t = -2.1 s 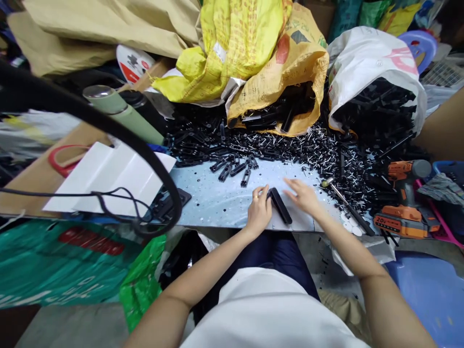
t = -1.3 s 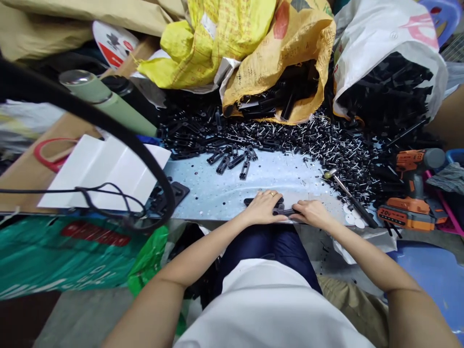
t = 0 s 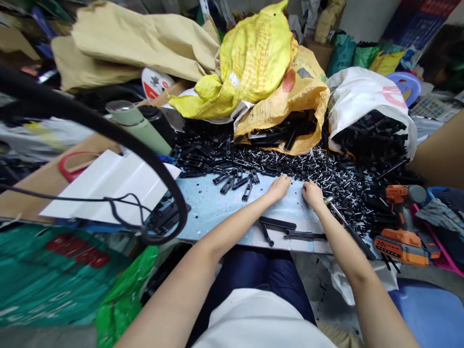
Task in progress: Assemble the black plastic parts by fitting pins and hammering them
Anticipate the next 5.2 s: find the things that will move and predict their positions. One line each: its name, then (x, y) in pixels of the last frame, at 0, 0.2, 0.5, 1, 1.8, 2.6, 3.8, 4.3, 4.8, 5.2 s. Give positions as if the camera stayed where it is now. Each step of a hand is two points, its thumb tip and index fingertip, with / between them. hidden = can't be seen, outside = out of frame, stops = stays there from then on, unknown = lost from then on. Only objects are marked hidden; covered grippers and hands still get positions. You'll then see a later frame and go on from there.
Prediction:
flat black plastic plate: (278, 223) (278, 223) (278, 223) (276, 222) (291, 245) (277, 202) (275, 187) stops
long black plastic arm: (306, 236) (306, 236) (306, 236) (305, 234) (298, 268) hidden hidden hidden hidden hidden
flat black plastic plate: hidden hidden hidden hidden hidden hidden (286, 213) (286, 212) (284, 228) (283, 228)
short black plastic link: hidden hidden hidden hidden hidden hidden (273, 202) (269, 210) (267, 217) hidden
left hand: (286, 184)/(288, 183) (265, 204)/(268, 205) (257, 214)/(257, 219) (269, 225)/(269, 215) (282, 283)/(299, 260) (299, 212)/(285, 200) (271, 204)/(273, 202) (276, 209)/(280, 200) (269, 218)/(273, 204) (274, 225)/(284, 220)
right hand: (306, 186)/(302, 187) (298, 207)/(298, 209) (294, 218)/(293, 222) (293, 234)/(290, 224) (298, 231)/(273, 212) (304, 164)/(302, 158) (283, 221)/(284, 209) (282, 216)/(278, 198) (289, 214)/(286, 200) (348, 169)/(344, 162)

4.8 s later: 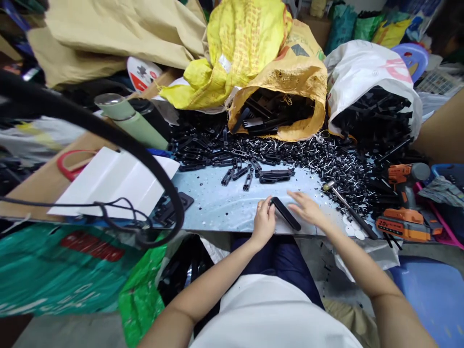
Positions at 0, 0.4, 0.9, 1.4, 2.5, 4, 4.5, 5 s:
flat black plastic plate: (286, 214) (286, 215) (273, 212) (272, 211) (288, 216) (287, 215) (283, 215) (282, 224)
long black plastic arm: hidden hidden (332, 155) (298, 223) (311, 225) (307, 220) (307, 222) (304, 230)
left hand: (271, 205)/(274, 192) (277, 212)/(286, 207) (280, 217)/(283, 207) (290, 221)/(288, 209) (313, 172)/(315, 173) (288, 226)/(291, 213) (296, 228)/(296, 213) (289, 225)/(279, 224)
right hand: (291, 200)/(288, 187) (349, 153)/(345, 147) (335, 161)/(333, 162) (297, 226)/(299, 223) (320, 205)/(318, 201) (304, 215)/(302, 218) (303, 226)/(297, 215) (306, 232)/(314, 228)

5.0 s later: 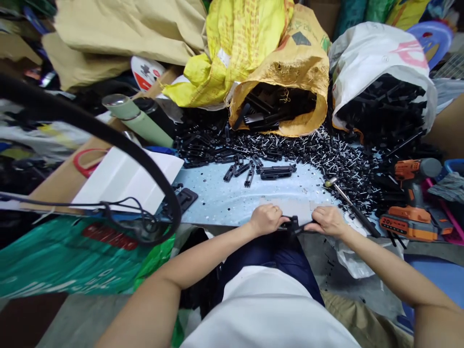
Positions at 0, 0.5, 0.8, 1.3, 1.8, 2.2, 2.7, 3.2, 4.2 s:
flat black plastic plate: (281, 221) (299, 236) (277, 177) (273, 177) stops
long black plastic arm: (304, 227) (307, 241) hidden hidden hidden hidden hidden hidden hidden
flat black plastic plate: hidden hidden hidden (287, 128) (304, 204) (295, 204) (301, 210) (290, 208) (276, 209)
short black plastic link: hidden hidden hidden hidden (242, 164) (275, 195) (281, 203) (278, 210) (273, 222)
left hand: (288, 223)/(280, 221) (289, 248)/(301, 216) (292, 189)/(288, 172) (227, 146)/(232, 141) (246, 166)/(245, 161) (275, 199)/(281, 190) (282, 206)/(288, 195) (280, 200)/(285, 188) (277, 211)/(283, 201)
right hand: (305, 230)/(315, 226) (292, 202)/(282, 191) (280, 135)/(275, 126) (285, 134)/(284, 127) (308, 211)/(310, 205) (289, 195)/(283, 187) (293, 206)/(285, 191) (285, 206)/(284, 186) (359, 143)/(361, 150)

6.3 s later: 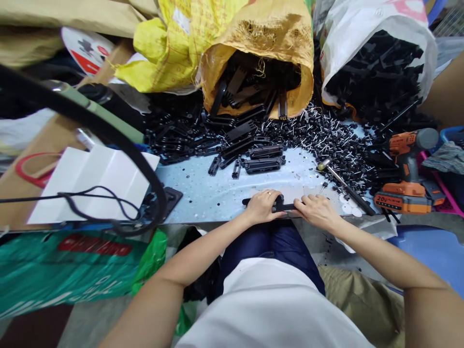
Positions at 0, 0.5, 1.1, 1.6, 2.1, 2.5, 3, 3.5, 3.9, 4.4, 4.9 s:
flat black plastic plate: (262, 202) (268, 202) (272, 202) (272, 202) (272, 201) (272, 201) (274, 206) (270, 202) (268, 200) (266, 187) (268, 189)
long black plastic arm: (294, 207) (308, 204) (302, 205) (302, 205) (303, 203) (306, 200) (302, 209) (304, 200) (298, 202) (298, 186) (298, 186)
left hand: (286, 213)/(281, 198) (305, 198)/(301, 188) (264, 184)/(266, 178) (251, 201)/(256, 195) (271, 209)/(270, 196) (287, 213)/(283, 198) (277, 200)/(273, 202) (274, 191)/(265, 197) (273, 191)/(264, 197) (273, 188)/(274, 184) (269, 192)/(276, 184)
right hand: (291, 210)/(296, 205) (313, 188)/(315, 188) (318, 156)/(315, 155) (292, 192)/(291, 191) (289, 206)/(283, 199) (292, 211)/(285, 199) (293, 214)/(304, 209) (280, 210)/(282, 196) (284, 213)/(292, 198) (330, 181)/(332, 178) (337, 172)/(336, 183)

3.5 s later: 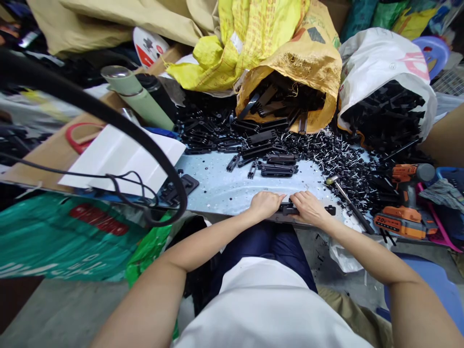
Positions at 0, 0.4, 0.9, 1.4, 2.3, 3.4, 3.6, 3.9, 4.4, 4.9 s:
small hammer with black grip: (350, 205) (350, 205) (349, 203) (350, 198) (347, 191) stops
flat black plastic plate: (279, 206) (278, 203) (277, 192) (278, 193) (281, 198) (273, 176) stops
long black plastic arm: (309, 210) (304, 210) (306, 196) (306, 196) (303, 203) hidden hidden hidden hidden hidden
flat black plastic plate: hidden hidden hidden hidden hidden (303, 122) (306, 114) (305, 149) (296, 201) (293, 200)
short black plastic link: hidden hidden hidden hidden (234, 162) (234, 162) (231, 162) (229, 161) (272, 187) (278, 192)
left hand: (284, 196)/(273, 200) (284, 195)/(273, 200) (282, 193)/(283, 190) (278, 197)/(285, 190) (289, 200)/(276, 198) (283, 185)/(287, 175) (245, 162)/(240, 153) (227, 167)/(227, 165) (269, 191)/(272, 185) (281, 194)/(281, 194)
right hand: (286, 215)/(290, 202) (292, 217)/(299, 205) (335, 196)/(337, 194) (345, 188)/(341, 198) (300, 210)/(308, 207) (296, 128)/(302, 122) (295, 121)/(295, 118) (298, 158)/(298, 150) (296, 206)/(297, 198) (291, 186)/(285, 180)

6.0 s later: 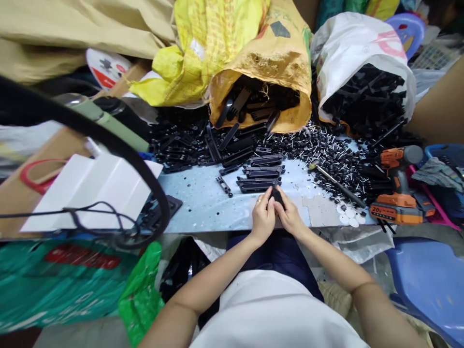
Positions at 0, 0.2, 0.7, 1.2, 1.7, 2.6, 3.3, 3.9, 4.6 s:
flat black plastic plate: (278, 199) (280, 212) (281, 214) (282, 213) (277, 210) (272, 211) (273, 213) (283, 209) (283, 209)
long black plastic arm: hidden hidden hidden (335, 148) (305, 214) (300, 221) (302, 217) (312, 214) (312, 214)
left hand: (270, 200)/(271, 187) (267, 211)/(261, 196) (277, 220)/(282, 207) (278, 208)/(277, 197) (286, 211)/(288, 202) (293, 230)/(286, 208) (300, 222)/(292, 210) (304, 153)/(306, 154) (261, 205)/(262, 204)
right hand: (277, 202)/(275, 185) (314, 164)/(315, 155) (354, 140)/(358, 141) (333, 162)/(329, 156) (304, 219)/(301, 215) (300, 224)/(302, 222) (303, 219)/(305, 216) (327, 168)/(325, 165) (313, 190)/(311, 190)

